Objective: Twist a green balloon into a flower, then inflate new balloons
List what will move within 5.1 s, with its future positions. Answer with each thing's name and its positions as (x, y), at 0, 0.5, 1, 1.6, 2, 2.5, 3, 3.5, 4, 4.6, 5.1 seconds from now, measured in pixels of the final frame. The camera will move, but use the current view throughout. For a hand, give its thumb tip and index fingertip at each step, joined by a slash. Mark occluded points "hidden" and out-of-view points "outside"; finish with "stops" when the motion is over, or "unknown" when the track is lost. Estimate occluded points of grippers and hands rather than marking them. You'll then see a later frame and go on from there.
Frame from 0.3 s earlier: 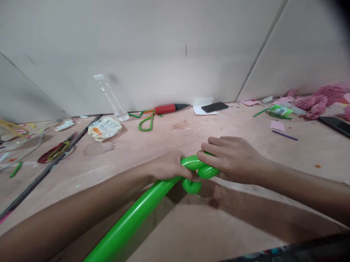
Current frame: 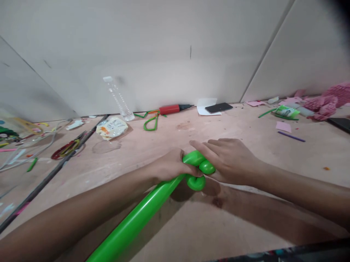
long green inflated balloon: (162, 191) (165, 182) (163, 167) (168, 186) (162, 169) (165, 183) (189, 163) (184, 165) (173, 191) (166, 195) (166, 193)
left hand: (202, 176)/(197, 175) (192, 166)/(191, 168) (199, 166)/(197, 169) (208, 180)/(204, 178) (208, 169)/(206, 170) (205, 176)/(198, 172) (201, 171)/(188, 167) (205, 169)/(202, 165) (210, 173)/(209, 164) (210, 181)/(204, 180) (207, 185)/(215, 176)
right hand: (206, 158)/(197, 153) (208, 164)/(210, 164) (214, 168)/(210, 168) (215, 165)/(205, 161) (219, 179)/(225, 190) (215, 174)/(199, 153) (220, 166)/(206, 156) (210, 159)/(205, 159) (206, 153)/(202, 153) (208, 168)/(208, 163) (219, 167)/(198, 158)

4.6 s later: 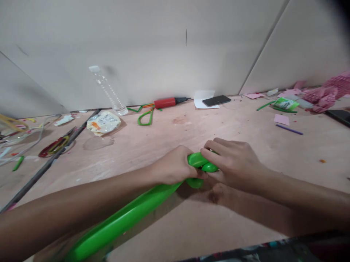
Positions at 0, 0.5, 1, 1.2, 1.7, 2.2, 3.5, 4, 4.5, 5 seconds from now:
long green inflated balloon: (161, 192) (160, 190) (163, 186) (159, 182) (160, 189) (161, 190) (167, 187) (165, 187) (165, 187) (154, 170)
left hand: (207, 176)/(200, 175) (203, 181)/(211, 172) (208, 178)/(211, 166) (201, 176)/(207, 166) (201, 180)/(209, 172) (206, 184)/(211, 166) (214, 166)/(213, 162) (202, 173)/(203, 168) (204, 174)/(204, 166) (194, 169)/(192, 170)
right hand: (204, 163)/(205, 158) (216, 163)/(194, 154) (216, 161)/(195, 158) (219, 160)/(196, 153) (211, 175)/(193, 157) (212, 170)/(203, 162) (206, 148)/(205, 150) (209, 166)/(194, 142) (213, 165)/(189, 147) (209, 170)/(212, 174)

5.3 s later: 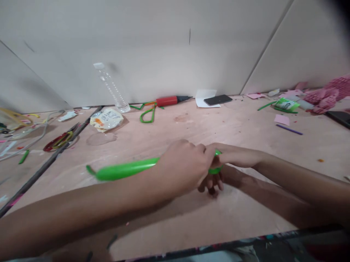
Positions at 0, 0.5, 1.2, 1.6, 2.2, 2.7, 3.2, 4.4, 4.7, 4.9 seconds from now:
long green inflated balloon: (157, 164) (170, 164) (180, 149) (177, 156) (179, 151) (183, 151) (175, 169) (159, 157) (159, 158) (165, 157)
left hand: (205, 161)/(203, 159) (199, 156)/(202, 149) (205, 153)/(195, 152) (201, 165)/(195, 161) (203, 162)/(189, 154) (202, 160)/(190, 152) (214, 155)/(211, 153) (199, 159)/(199, 163) (201, 154)/(201, 155) (198, 156)/(196, 155)
right hand: (211, 168)/(207, 173) (209, 151)/(200, 143) (211, 154)/(206, 144) (206, 163)/(209, 168) (206, 159)/(212, 160) (208, 154)/(212, 152) (207, 141)/(203, 138) (211, 170)/(213, 179) (207, 157)/(208, 166) (209, 156)/(205, 153)

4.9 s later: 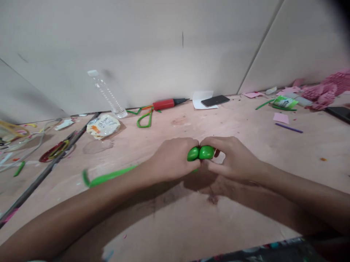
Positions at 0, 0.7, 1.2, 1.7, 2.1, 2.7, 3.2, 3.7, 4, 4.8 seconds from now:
long green inflated balloon: (161, 164) (168, 160) (176, 155) (178, 148) (179, 151) (175, 145) (184, 160) (178, 162) (180, 164) (171, 208)
left hand: (195, 160)/(194, 160) (208, 176)/(199, 165) (196, 160)/(182, 159) (187, 157)/(172, 149) (165, 154)/(157, 154) (138, 151)/(133, 147) (183, 166)/(182, 161) (181, 167)/(183, 162) (187, 171)/(182, 163) (210, 169)/(210, 156)
right hand: (206, 160)/(203, 157) (213, 172)/(202, 164) (220, 164)/(210, 157) (222, 146)/(215, 145) (210, 154)/(216, 151) (213, 151)/(214, 147) (202, 167)/(203, 165) (201, 168)/(204, 170) (201, 170)/(202, 163) (207, 161)/(197, 143)

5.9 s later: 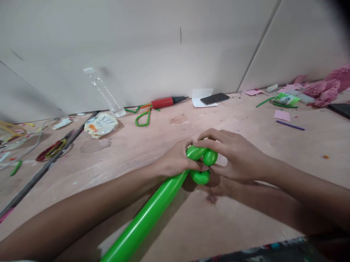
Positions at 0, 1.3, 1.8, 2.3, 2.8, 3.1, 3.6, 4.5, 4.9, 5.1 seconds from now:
long green inflated balloon: (168, 189) (168, 190) (164, 196) (163, 190) (162, 187) (164, 195) (160, 196) (153, 197) (172, 160) (170, 156)
left hand: (208, 169)/(209, 153) (206, 168)/(208, 163) (203, 176)/(204, 174) (204, 175)/(199, 171) (204, 176)/(199, 173) (203, 168)/(199, 170) (202, 173)/(197, 170) (207, 164)/(197, 172) (181, 168)/(173, 164) (161, 160)/(159, 165)
right hand: (209, 162)/(192, 150) (211, 160)/(191, 146) (209, 160)/(201, 156) (208, 161)/(199, 151) (209, 158)/(202, 152) (210, 156)/(206, 157) (214, 176)/(218, 186) (215, 167)/(211, 162) (228, 134)/(232, 134) (216, 152)/(218, 150)

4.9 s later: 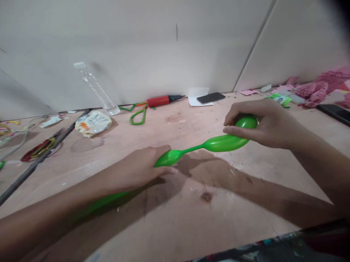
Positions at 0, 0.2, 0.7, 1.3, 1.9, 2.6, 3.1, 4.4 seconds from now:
long green inflated balloon: (167, 159) (165, 155) (168, 154) (172, 144) (168, 166) (166, 170) (162, 171) (155, 161)
left hand: (176, 167)/(168, 163) (156, 159)/(154, 164) (142, 159)/(134, 164) (126, 154)/(125, 153) (148, 168)/(157, 163) (163, 177)/(159, 168) (160, 177)/(157, 173) (169, 169)/(164, 159)
right hand: (222, 133)/(227, 132) (211, 150)/(213, 148) (220, 147)/(214, 148) (218, 142)/(217, 141) (196, 173)/(203, 168) (197, 186)/(198, 171) (198, 191)/(195, 177) (175, 157)/(174, 148)

